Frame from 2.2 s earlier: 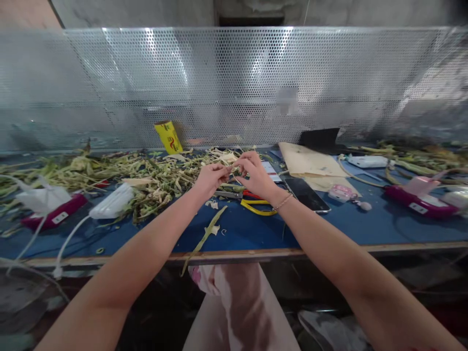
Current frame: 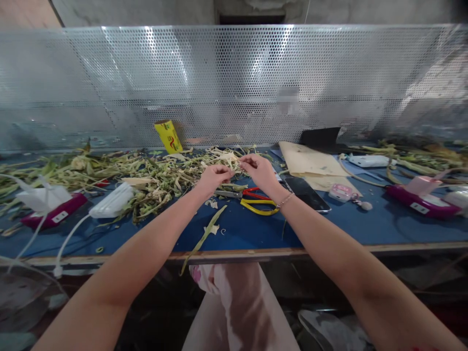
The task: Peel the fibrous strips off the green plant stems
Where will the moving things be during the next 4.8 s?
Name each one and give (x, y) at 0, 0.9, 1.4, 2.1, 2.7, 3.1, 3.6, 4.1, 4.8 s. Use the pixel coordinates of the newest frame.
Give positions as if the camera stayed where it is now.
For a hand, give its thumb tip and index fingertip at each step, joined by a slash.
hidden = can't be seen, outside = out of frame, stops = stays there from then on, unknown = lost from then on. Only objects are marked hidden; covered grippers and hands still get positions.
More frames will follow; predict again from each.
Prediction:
left hand: (238, 173)/(233, 176) (238, 173)/(231, 174) (239, 176)/(233, 177) (235, 169)/(232, 174) (229, 166)/(229, 172) (233, 168)/(231, 174) stops
right hand: (241, 164)/(238, 163) (237, 165)/(239, 168) (233, 170)/(232, 172) (233, 172)/(230, 162) (237, 165)/(235, 165) (236, 169)/(236, 160) (237, 167)/(231, 168) (236, 169)/(231, 169) (237, 169)/(234, 171)

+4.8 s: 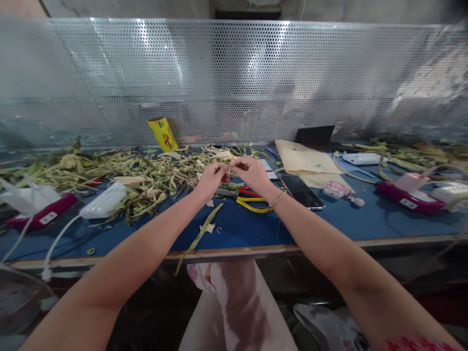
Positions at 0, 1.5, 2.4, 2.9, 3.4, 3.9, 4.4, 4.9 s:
left hand: (230, 165)/(229, 171) (235, 168)/(232, 166) (237, 168)/(232, 164) (238, 170)/(231, 165) (233, 160)/(230, 168) (229, 160)/(226, 170) (228, 159)/(226, 170) (225, 160)/(224, 170)
right hand: (233, 168)/(231, 169) (234, 164)/(232, 158) (236, 159)/(237, 166) (237, 154)/(237, 161) (236, 158)/(236, 164) (231, 162)/(230, 168) stops

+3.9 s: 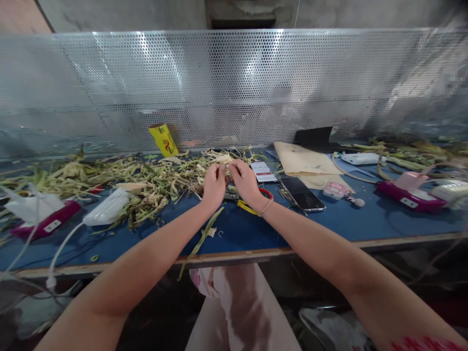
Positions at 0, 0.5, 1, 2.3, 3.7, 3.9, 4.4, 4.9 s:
right hand: (229, 166)/(229, 172) (228, 167)/(228, 171) (226, 167)/(231, 171) (224, 175)/(231, 175) (223, 174)/(230, 177) (226, 176)/(232, 179) stops

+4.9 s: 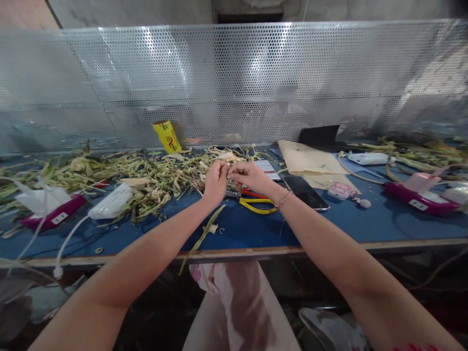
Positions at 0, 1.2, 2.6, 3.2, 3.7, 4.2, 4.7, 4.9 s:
right hand: (228, 177)/(230, 178) (229, 175)/(225, 177) (226, 165)/(228, 168) (226, 169)/(227, 169) (231, 174)/(227, 174) (233, 175)/(227, 177) (233, 180)/(227, 182) (233, 180)/(227, 182)

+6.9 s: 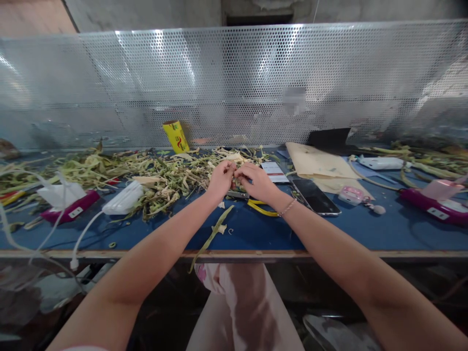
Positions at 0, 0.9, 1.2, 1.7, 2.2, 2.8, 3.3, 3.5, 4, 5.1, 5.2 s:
small pale green stem piece: (235, 172) (235, 171) (234, 171) (240, 168) (246, 165) (244, 167) (242, 166) (242, 166) (243, 168) (246, 164) (246, 164)
left hand: (236, 164)/(235, 171) (235, 162)/(234, 170) (235, 160)/(233, 170) (237, 162)/(236, 163) (244, 169)/(244, 166) (243, 167)/(242, 166) (241, 167)/(239, 167) (241, 168)/(239, 168) (244, 172)/(240, 167) (242, 174)/(233, 166) (242, 174)/(233, 167)
right hand: (242, 177)/(237, 182) (237, 178)/(235, 179) (236, 178)/(234, 181) (244, 166)/(240, 167) (247, 161)/(245, 161) (244, 163)/(244, 164) (244, 164)/(242, 165) (245, 165)/(242, 167) (244, 166)/(240, 169) (250, 161)/(244, 160) (251, 160)/(244, 159)

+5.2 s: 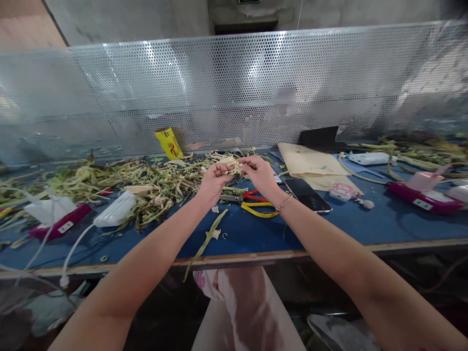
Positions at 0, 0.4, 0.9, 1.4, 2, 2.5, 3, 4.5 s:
left hand: (234, 178)/(224, 171) (232, 176)/(229, 169) (238, 176)/(230, 166) (237, 176)/(233, 167) (235, 176)/(233, 167) (235, 177)/(228, 171) (234, 178)/(230, 172) (234, 172)/(232, 174)
right hand: (241, 164)/(235, 163) (240, 167)/(233, 165) (238, 167)/(231, 165) (239, 168)/(233, 168) (239, 168)/(232, 168) (238, 167)/(230, 163) (237, 169)/(229, 162) (236, 172)/(227, 171)

